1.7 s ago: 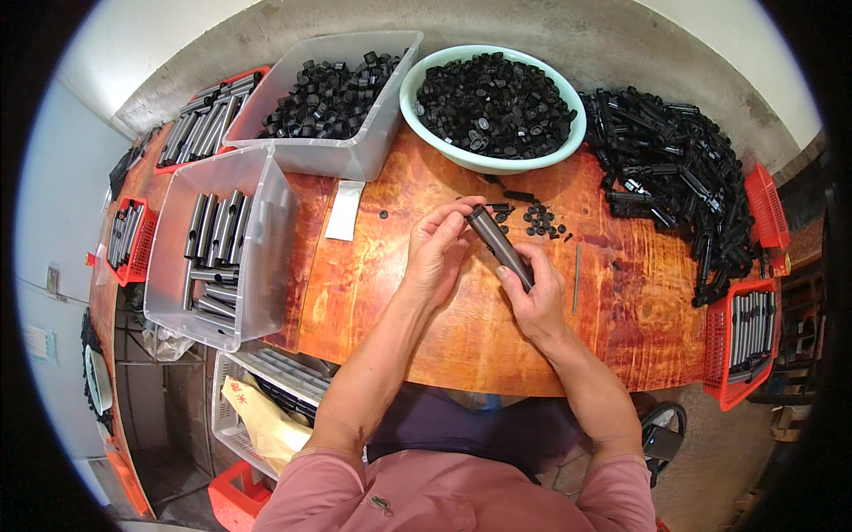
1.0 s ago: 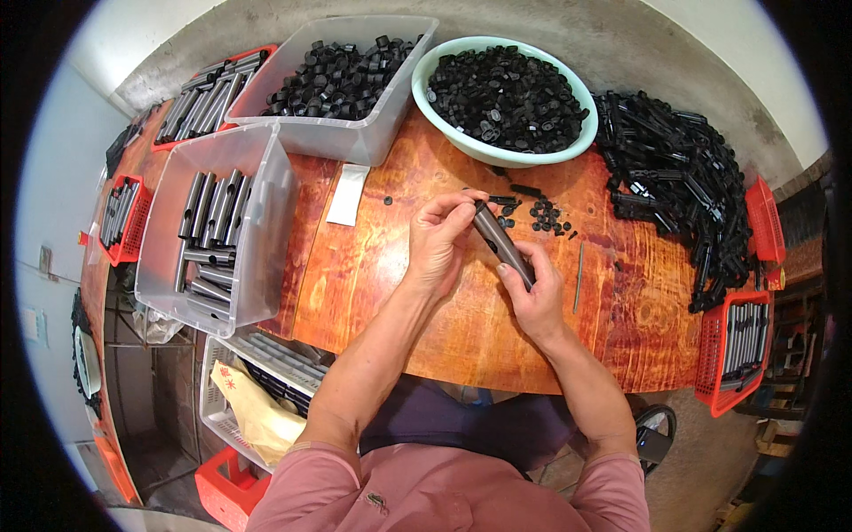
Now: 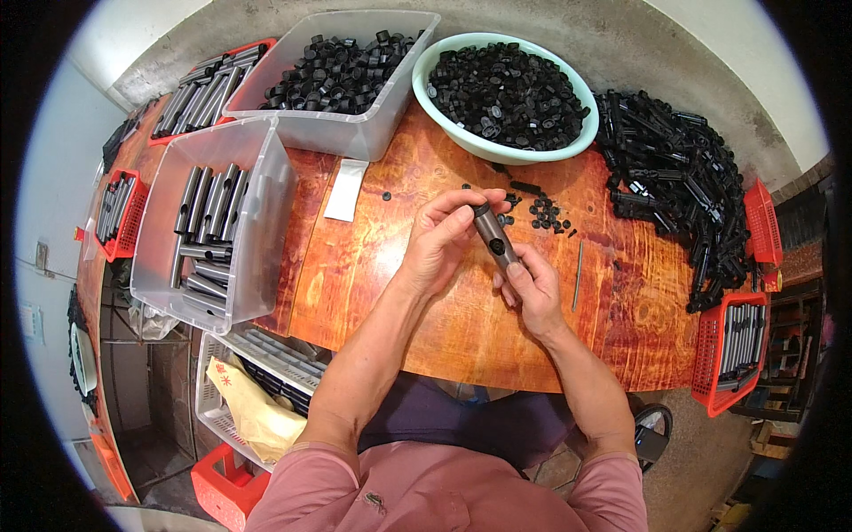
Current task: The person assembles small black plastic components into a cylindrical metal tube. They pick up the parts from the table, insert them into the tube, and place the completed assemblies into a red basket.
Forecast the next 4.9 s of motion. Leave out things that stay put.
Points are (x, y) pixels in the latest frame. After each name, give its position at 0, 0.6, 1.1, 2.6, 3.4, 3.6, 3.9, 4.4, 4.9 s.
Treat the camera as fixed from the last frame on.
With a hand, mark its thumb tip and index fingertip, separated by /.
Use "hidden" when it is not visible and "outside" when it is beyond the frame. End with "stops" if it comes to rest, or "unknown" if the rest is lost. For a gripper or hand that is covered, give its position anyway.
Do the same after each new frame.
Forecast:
gray metal tube with black ends: (502, 249) (497, 251) (492, 254) (494, 261) (499, 252) (501, 254) (497, 252) (500, 290) (509, 308)
left hand: (467, 210)/(480, 197) (459, 203)/(475, 201) (463, 201)/(486, 200) (461, 212)/(490, 212) (510, 265)/(523, 218) (514, 264)/(527, 220) (493, 231)/(513, 211) (541, 301)/(525, 298) (550, 322)/(519, 319)
right hand: (509, 261)/(495, 253) (493, 275)/(495, 258) (490, 276)/(495, 253) (496, 285)/(489, 269) (492, 272)/(496, 244) (492, 274)/(498, 245) (487, 277)/(499, 240) (489, 278)/(500, 268) (483, 311)/(487, 286)

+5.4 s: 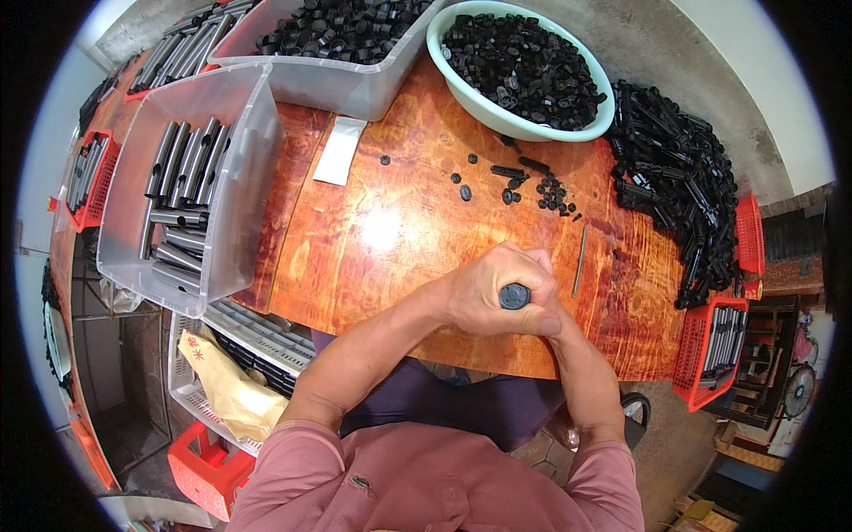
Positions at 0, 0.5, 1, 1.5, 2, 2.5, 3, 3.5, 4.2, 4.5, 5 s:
gray metal tube with black ends: (514, 297) (536, 250) (527, 254) (527, 253) (523, 256) (514, 252) (505, 254) (508, 237) (506, 272) (511, 237) (507, 266)
left hand: (554, 330)/(519, 314) (524, 229)/(547, 210) (522, 247)/(541, 224) (526, 250)/(546, 227) (517, 242)/(543, 231) (511, 217)/(544, 237) (504, 221)/(531, 231) (482, 182)/(526, 207) (486, 230)/(507, 236) (486, 191)/(512, 200) (500, 229)/(510, 227)
right hand: (477, 319)/(481, 262) (492, 285)/(512, 281) (487, 279)/(494, 262) (488, 272)/(495, 256) (487, 282)/(497, 264) (481, 277)/(493, 264) (477, 278)/(486, 267) (482, 276)/(492, 267) (484, 309)/(490, 290) (487, 258)/(492, 253) (486, 283)/(486, 265)

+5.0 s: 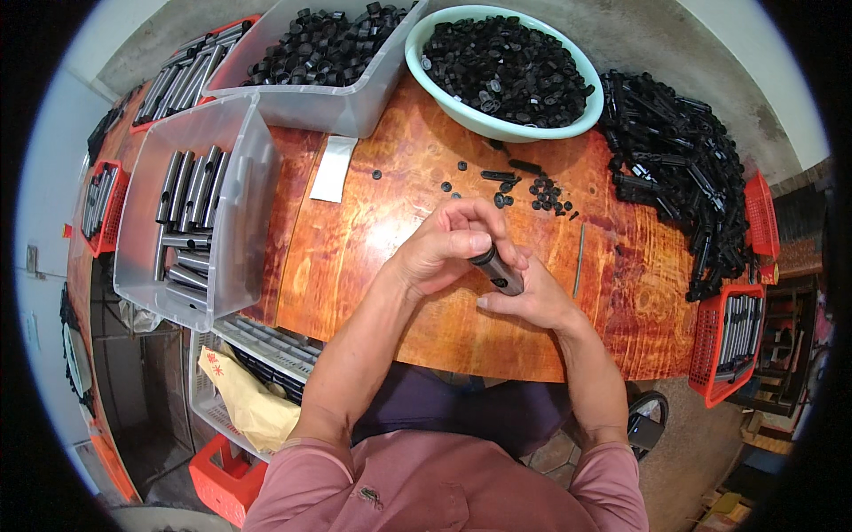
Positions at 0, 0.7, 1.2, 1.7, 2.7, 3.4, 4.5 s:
gray metal tube with black ends: (498, 270) (498, 273) (508, 240) (499, 253) (507, 253) (493, 259) (507, 277)
left hand: (482, 234)/(494, 231) (478, 256)/(497, 244) (485, 208)/(502, 210) (473, 213)/(487, 210) (525, 273)/(541, 235) (532, 258)/(516, 263) (541, 306)/(515, 300)
right hand: (481, 289)/(481, 271) (487, 301)/(483, 270) (502, 260)/(509, 254) (495, 289)/(494, 270) (484, 277)/(486, 258) (488, 260)/(497, 249) (478, 310)/(472, 279)

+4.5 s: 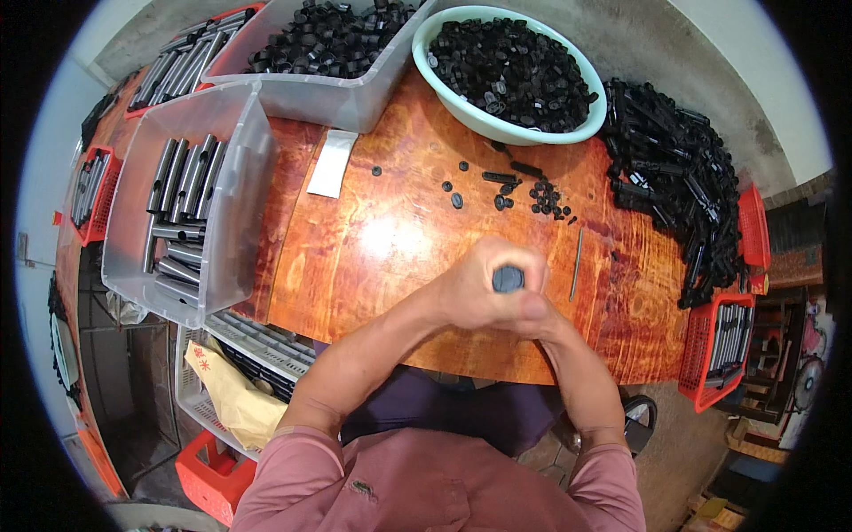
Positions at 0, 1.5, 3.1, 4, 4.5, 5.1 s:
gray metal tube with black ends: (507, 279) (519, 245) (499, 255) (504, 244) (501, 235) (500, 260)
left hand: (545, 309)/(517, 302) (520, 210)/(537, 225) (496, 236)/(536, 229) (489, 213)/(518, 188) (499, 219)/(517, 193) (548, 261)/(531, 266)
right hand: (474, 312)/(469, 280) (485, 277)/(483, 251) (503, 272)/(499, 265) (521, 253)/(492, 250) (490, 268)/(487, 239) (488, 260)/(495, 241)

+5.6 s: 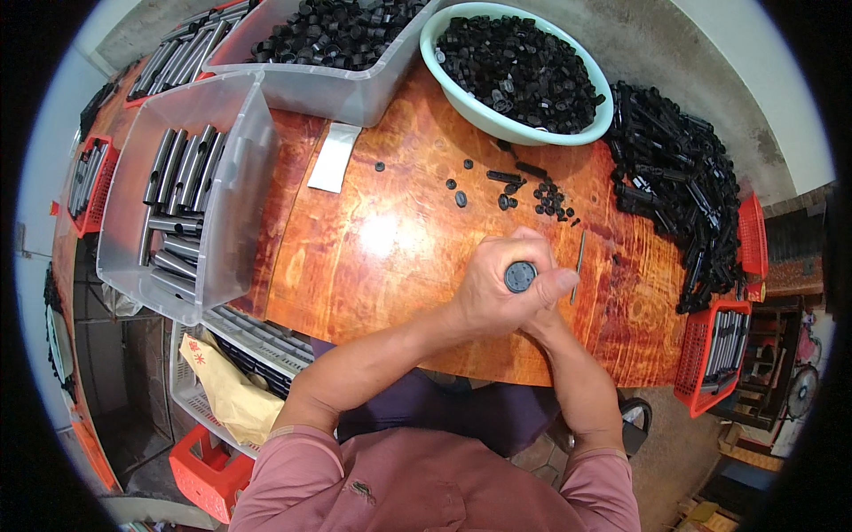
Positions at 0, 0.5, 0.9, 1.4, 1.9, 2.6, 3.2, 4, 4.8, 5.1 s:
gray metal tube with black ends: (519, 277) (526, 306) (517, 317) (527, 267) (522, 262) (509, 242) (489, 234) (479, 216) (457, 175) (454, 170)
left hand: (573, 283)/(543, 290) (569, 344)/(527, 324) (543, 370)/(508, 339) (537, 252)/(557, 214) (519, 232)/(534, 195) (506, 188)/(518, 168) (501, 210)/(510, 238) (488, 176)/(494, 207) (474, 120)/(484, 176) (459, 128)/(479, 162)
right hand: (485, 274)/(497, 248) (477, 314)/(476, 261) (481, 333)/(478, 305) (507, 306)/(502, 304) (524, 286)/(493, 284) (514, 261)/(481, 252) (471, 255)/(484, 235) (460, 240)/(478, 227) (436, 208)/(455, 189) (436, 204)/(443, 180)

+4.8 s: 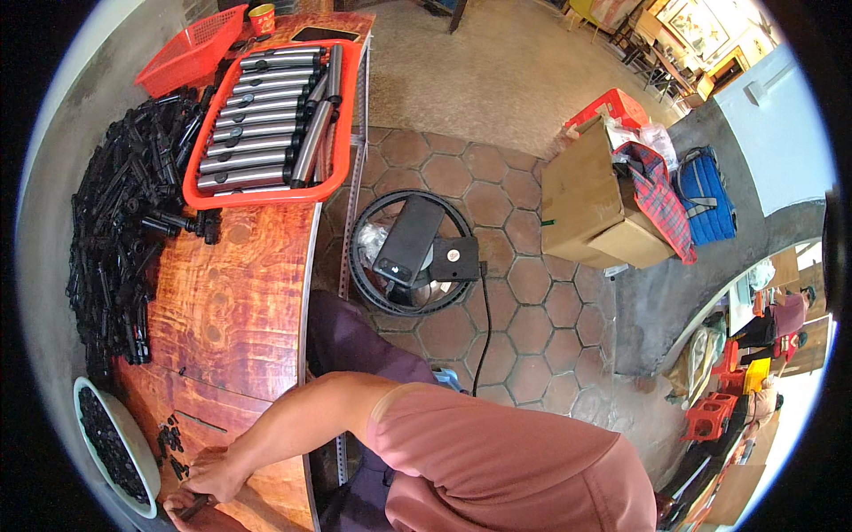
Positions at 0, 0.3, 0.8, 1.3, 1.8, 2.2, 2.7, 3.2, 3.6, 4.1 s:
gray metal tube with black ends: (194, 507) (193, 510) (197, 512) (202, 500) (209, 489) (205, 490) (205, 502) (201, 501) (201, 502) (203, 489)
left hand: (165, 518)/(185, 505) (172, 522)/(180, 499) (175, 521)/(170, 505) (181, 517)/(172, 498) (192, 503)/(178, 484) (189, 503)/(178, 486) (197, 518)/(180, 503) (194, 516)/(177, 502) (192, 516)/(176, 502) (186, 500)/(171, 481)
right hand: (221, 502)/(204, 488) (217, 513)/(202, 505) (217, 515)/(201, 503) (174, 461)/(179, 457) (204, 470)/(204, 465) (197, 455)/(198, 451) (190, 442)/(185, 440) (199, 464)/(192, 465) (203, 462)/(193, 456) (207, 462)/(195, 459)

